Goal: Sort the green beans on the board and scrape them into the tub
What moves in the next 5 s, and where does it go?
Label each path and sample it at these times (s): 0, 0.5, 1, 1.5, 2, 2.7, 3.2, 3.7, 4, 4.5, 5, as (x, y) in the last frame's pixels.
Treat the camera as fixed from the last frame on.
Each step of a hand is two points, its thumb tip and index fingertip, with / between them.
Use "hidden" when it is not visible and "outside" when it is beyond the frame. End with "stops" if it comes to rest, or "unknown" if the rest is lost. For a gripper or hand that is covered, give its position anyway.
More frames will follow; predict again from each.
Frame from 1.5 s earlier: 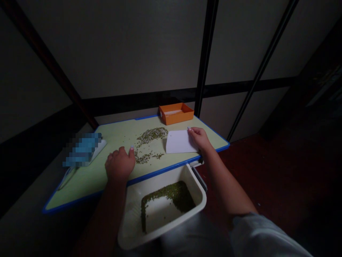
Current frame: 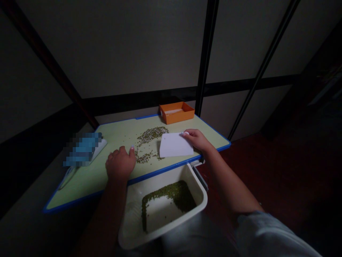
white plastic scraper: (176, 145) (179, 146) (181, 145) (172, 167) (176, 160) (174, 163) (170, 168) (169, 167) (169, 164) (164, 161) (163, 159)
right hand: (180, 134)/(185, 140) (182, 133)/(188, 140) (189, 133)/(194, 142) (183, 175)/(176, 174) (190, 163)/(185, 162) (185, 168)/(181, 167) (184, 172)/(179, 173) (181, 174)/(176, 173) (181, 171)/(177, 170) (174, 168)/(173, 169) (172, 169)/(171, 168)

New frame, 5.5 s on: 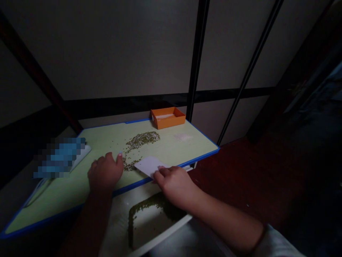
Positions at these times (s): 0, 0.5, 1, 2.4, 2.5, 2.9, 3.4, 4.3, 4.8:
white plastic scraper: (150, 167) (161, 146) (171, 139) (168, 160) (167, 160) (171, 158) (184, 144) (167, 144) (165, 149)
right hand: (157, 180)/(156, 178) (168, 154)/(166, 154) (181, 142)/(181, 144) (178, 158)/(179, 163) (177, 158)/(179, 163) (181, 156)/(183, 161) (193, 144)/(192, 148) (173, 134)/(175, 137) (167, 138)/(171, 140)

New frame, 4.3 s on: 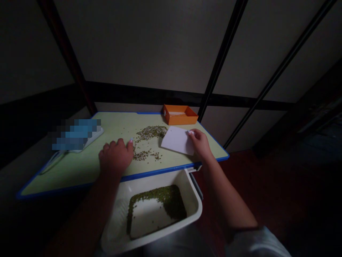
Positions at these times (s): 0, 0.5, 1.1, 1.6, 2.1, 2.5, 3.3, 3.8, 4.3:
white plastic scraper: (178, 141) (175, 145) (175, 148) (174, 154) (176, 147) (174, 148) (174, 149) (173, 151) (171, 157)
right hand: (186, 132)/(186, 135) (180, 135)/(181, 138) (180, 137)/(181, 140) (178, 141)/(180, 144) (184, 136)/(184, 139) (182, 137)/(182, 140) (182, 138)/(182, 141) (179, 140)/(180, 143) (177, 143)/(177, 145)

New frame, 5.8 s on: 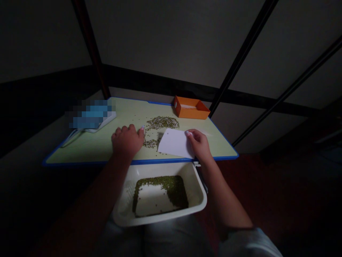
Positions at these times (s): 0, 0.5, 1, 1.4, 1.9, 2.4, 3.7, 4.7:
white plastic scraper: (176, 143) (183, 147) (180, 145) (180, 145) (179, 145) (177, 145) (170, 148) (168, 152)
right hand: (186, 132)/(185, 134) (193, 135)/(192, 138) (191, 134)/(190, 136) (190, 134)/(190, 137) (190, 134)/(189, 136) (188, 134)/(187, 136) (178, 136)/(178, 138) (179, 161)/(173, 162)

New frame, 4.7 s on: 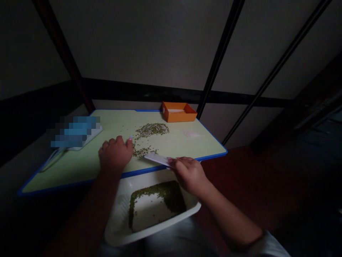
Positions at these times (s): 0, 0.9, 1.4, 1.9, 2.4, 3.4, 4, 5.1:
white plastic scraper: (159, 159) (159, 145) (165, 145) (181, 145) (181, 145) (178, 145) stops
right hand: (171, 167)/(166, 169) (169, 144)/(169, 147) (178, 143)/(177, 145) (191, 136)/(191, 139) (191, 137)/(191, 140) (189, 136)/(189, 139) stops

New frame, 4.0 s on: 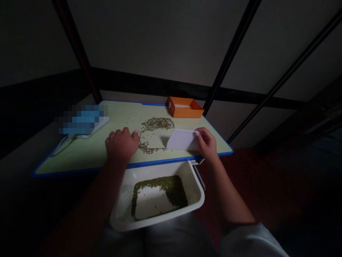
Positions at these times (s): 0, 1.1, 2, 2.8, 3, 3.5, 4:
white plastic scraper: (183, 140) (181, 142) (173, 144) (185, 145) (170, 163) (169, 161) (173, 159)
right hand: (195, 132)/(194, 135) (193, 133)/(193, 136) (183, 133)/(184, 136) (200, 143)/(198, 146) (187, 169)/(180, 170) (180, 173)/(172, 172) (185, 170)/(179, 168)

